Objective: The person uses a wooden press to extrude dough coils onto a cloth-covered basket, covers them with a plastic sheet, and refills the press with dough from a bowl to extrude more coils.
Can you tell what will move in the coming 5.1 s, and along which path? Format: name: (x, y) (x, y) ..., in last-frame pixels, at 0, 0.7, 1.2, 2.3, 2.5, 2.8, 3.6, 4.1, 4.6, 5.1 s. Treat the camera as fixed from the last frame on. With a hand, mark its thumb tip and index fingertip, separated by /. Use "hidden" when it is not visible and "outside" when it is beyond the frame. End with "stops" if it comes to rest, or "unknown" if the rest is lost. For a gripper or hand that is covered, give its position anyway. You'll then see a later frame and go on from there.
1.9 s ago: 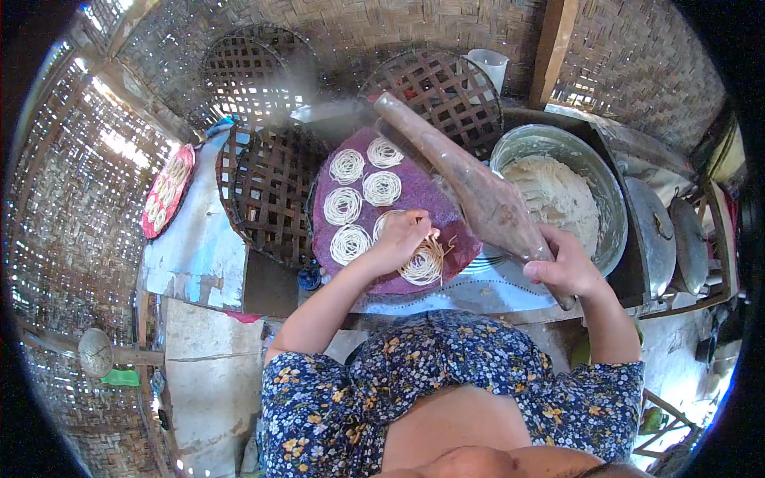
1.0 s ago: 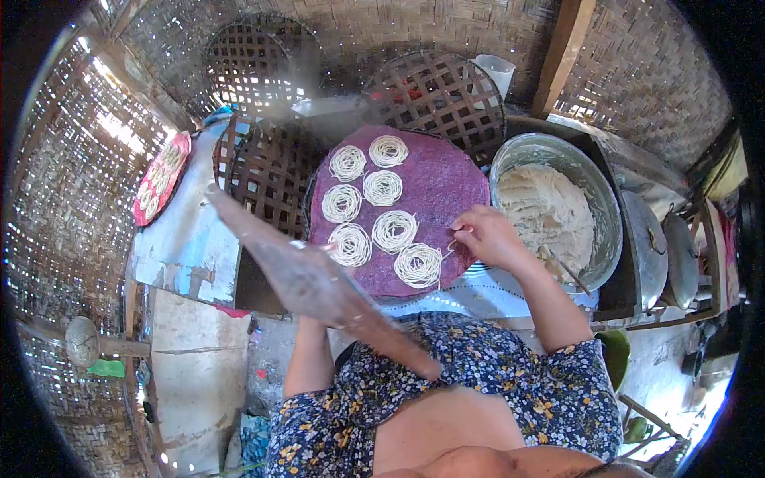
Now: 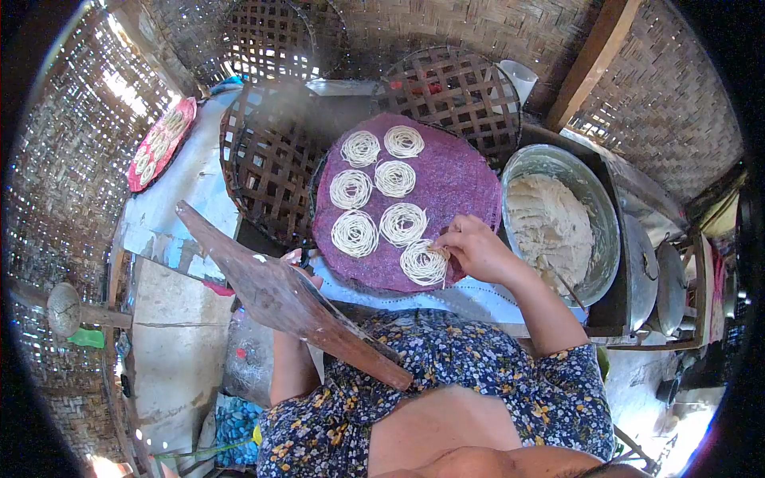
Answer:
wooden press half with white plunger: (285, 299) (288, 294) (397, 215) (493, 185) (508, 203) (503, 180) (526, 209) (542, 194) (549, 185) (339, 237)
wooden press half with metal barrel: (304, 289) (308, 285) (382, 241) (471, 197) (485, 213) (483, 194) (502, 208) (518, 191) (527, 180) (346, 244)
left hand: (313, 278)/(297, 258) (307, 289)/(299, 256) (396, 245)/(378, 211) (344, 65)/(395, 53) (358, 74)/(407, 68) (329, 40)/(389, 31) (497, 176)/(495, 184) (473, 182)/(471, 192) (451, 226)/(445, 188) (365, 220)/(348, 201)
right hand: (451, 250)/(439, 245) (463, 287)/(449, 284) (467, 269)/(425, 287) (540, 232)/(536, 253) (559, 249)/(554, 269) (551, 237)/(541, 224) (566, 270)/(560, 270) (568, 251)/(562, 252) (574, 247)/(564, 253) (496, 230)/(500, 217)

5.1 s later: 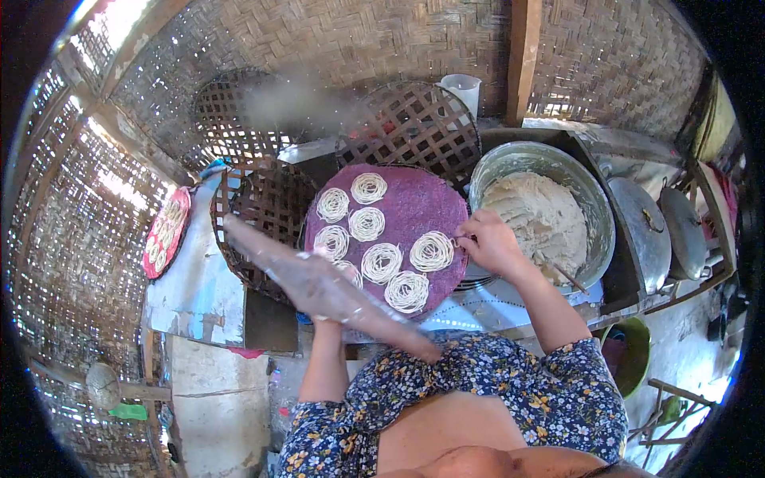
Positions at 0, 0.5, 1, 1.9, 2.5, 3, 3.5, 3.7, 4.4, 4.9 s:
wooden press half with white plunger: (320, 287) (260, 337) (256, 341) (265, 342) (494, 166) (611, 290) (617, 281) (614, 272) (587, 206) (501, 225)
wooden press half with metal barrel: (327, 292) (275, 327) (271, 329) (282, 332) (466, 204) (520, 258) (508, 241) (512, 241) (481, 214) (391, 211)
left hand: (340, 268)/(320, 256) (259, 311)/(253, 299) (239, 319)/(246, 304) (284, 314)/(266, 299) (438, 203)/(429, 196) (467, 273)/(473, 258) (491, 250)/(491, 237) (492, 254)/(494, 239) (518, 224)/(522, 181) (426, 207)/(427, 178)
right hand: (461, 245)/(463, 231) (462, 247)/(457, 241) (539, 236)/(544, 229) (460, 281)/(452, 277) (466, 188)/(490, 86) (597, 280)/(637, 213) (628, 237)/(645, 197) (623, 221)/(637, 191) (638, 221)/(636, 213) (571, 275)/(572, 273)

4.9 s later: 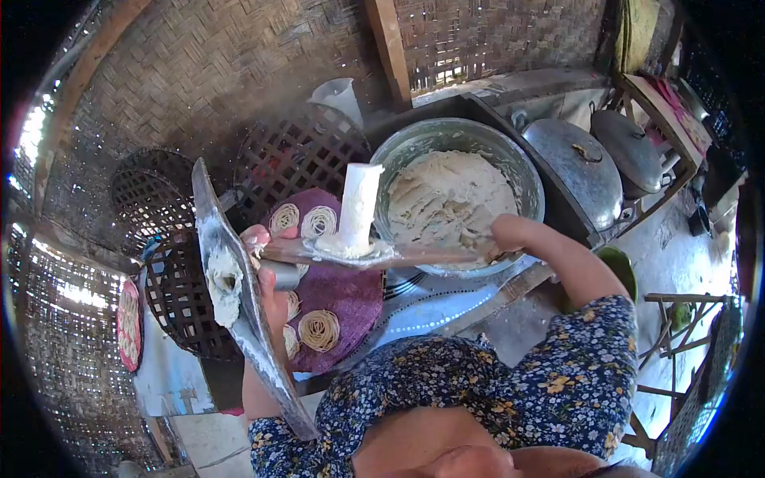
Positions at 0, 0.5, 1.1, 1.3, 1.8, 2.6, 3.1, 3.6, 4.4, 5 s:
wooden press half with white plunger: (354, 251) (348, 261) (351, 292) (371, 294) (397, 292) (392, 280) (379, 271) (386, 268) (322, 296) (320, 269)
wooden press half with metal barrel: (232, 284) (250, 273) (281, 279) (323, 258) (361, 266) (351, 247) (323, 223) (323, 217) (205, 266) (270, 301)
wooden-handled dough spatula: (500, 249) (527, 208) (511, 214) (484, 183) (402, 211) (370, 248) (408, 207) (383, 202) hidden hidden
left hand: (259, 269)/(261, 235) (292, 269)/(267, 233) (321, 286)/(307, 260) (346, 274)/(333, 242) (378, 276)/(362, 238) (361, 257)/(352, 236) (341, 237)/(329, 218) (336, 227)/(328, 203) (244, 277)/(242, 245) (297, 321)/(281, 274)
right hand: (501, 247)/(503, 244) (524, 206)/(523, 205) (512, 215)/(522, 209) (511, 194)/(510, 188) (438, 218)/(414, 196) (397, 253)/(393, 248) (426, 221)/(430, 201) (404, 228)/(416, 212) (433, 253)/(410, 235) (325, 326)/(316, 229)

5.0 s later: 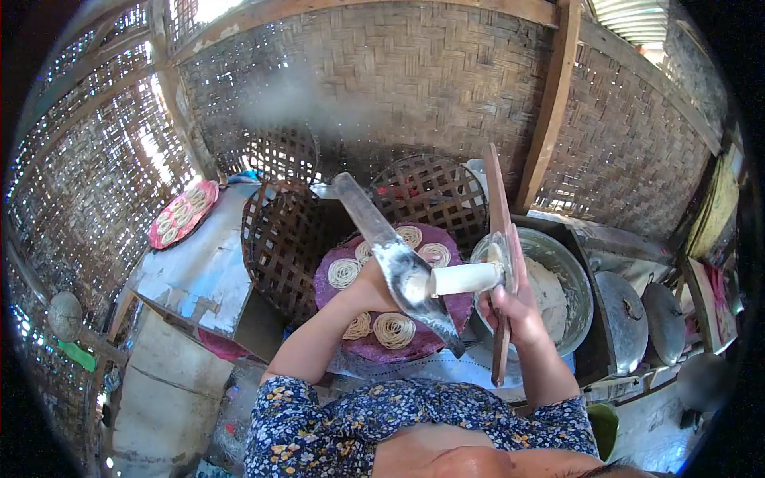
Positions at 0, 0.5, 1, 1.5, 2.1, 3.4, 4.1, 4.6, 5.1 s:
wooden press half with white plunger: (502, 265) (452, 242) (441, 233) (423, 255) (418, 254) (453, 276) (478, 256) (468, 247) (471, 240)
wooden press half with metal barrel: (406, 277) (425, 260) (406, 269) (407, 274) (402, 266) (435, 281) (460, 263) (453, 260) (458, 250)
left hand: (418, 303)/(428, 264) (435, 288)/(436, 263) (354, 194)/(388, 139) (337, 194)/(357, 203) (314, 187)/(338, 203) (428, 266)/(433, 282) (420, 261)/(414, 241) (385, 176)/(418, 168) (368, 162)/(401, 153)
right hand: (497, 295)/(500, 245) (443, 318)/(466, 249) (505, 312)/(450, 310) (467, 292)/(452, 298) (472, 310)/(462, 296) (485, 322)/(479, 288) (499, 304)/(490, 285) (497, 268)/(490, 289) (494, 277)/(492, 278)

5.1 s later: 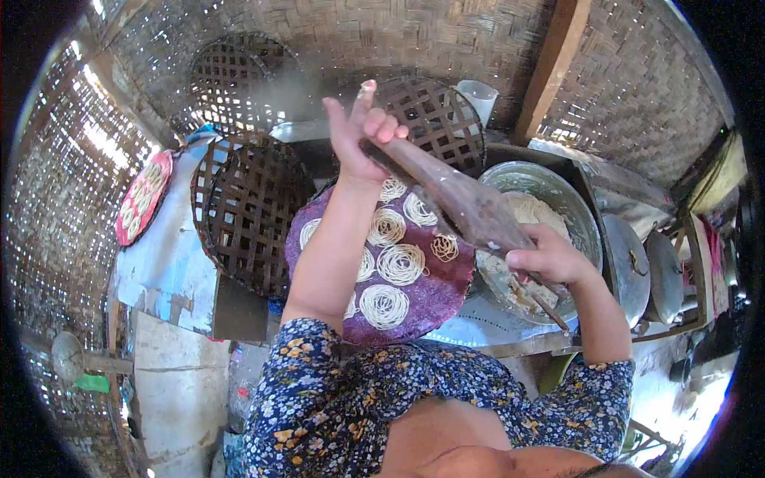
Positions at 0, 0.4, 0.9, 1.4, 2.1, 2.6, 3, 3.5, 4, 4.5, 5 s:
wooden press half with white plunger: (480, 212) (492, 209) (513, 239) (524, 228) (549, 221) (471, 284) (471, 303) (473, 335) (451, 349) (487, 340) (503, 323)
wooden press half with metal barrel: (461, 225) (474, 223) (489, 249) (495, 233) (518, 222) (452, 289) (452, 306) (455, 333) (433, 343) (466, 337) (474, 315)
left hand: (324, 103)/(371, 86) (325, 96)/(375, 79) (351, 113)/(406, 103) (475, 212)/(478, 218) (452, 226)/(447, 198) (342, 160)/(395, 143) (326, 169)/(376, 151) (300, 171)/(354, 157) (290, 181)/(342, 194) (362, 175)/(408, 197) (471, 270)/(477, 273)
right hand: (510, 263)/(503, 253) (528, 268)/(522, 236) (534, 295)/(527, 267) (534, 280)/(532, 258) (553, 273)/(541, 263) (507, 297)/(499, 321) (512, 319)/(517, 332) (521, 350)/(522, 329) (490, 356)/(496, 341) (515, 352)/(528, 339) (522, 343)/(528, 344)

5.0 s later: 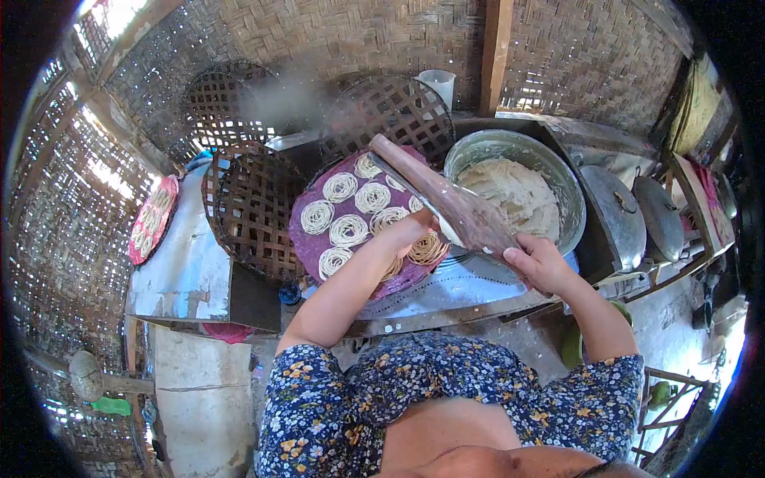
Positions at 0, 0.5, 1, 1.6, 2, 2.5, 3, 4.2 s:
wooden press half with white plunger: (469, 215) (489, 198) (523, 200) (497, 304) (466, 284) stops
wooden press half with metal barrel: (449, 227) (467, 208) (501, 205) (486, 308) (458, 291) (462, 296) stops
left hand: (447, 206)/(455, 213) (437, 213)/(435, 211) (408, 221)/(400, 191) (267, 264)/(245, 256) (278, 252)/(259, 244) (286, 231)/(267, 227) (294, 219)/(274, 210) (285, 218)/(267, 212)
right hand: (505, 253)/(515, 261) (518, 236)/(521, 245) (539, 256)/(538, 253) (511, 336)/(520, 317) (477, 313)/(488, 293) (512, 300)/(518, 289) (509, 308)/(517, 291) (508, 301)/(511, 296)

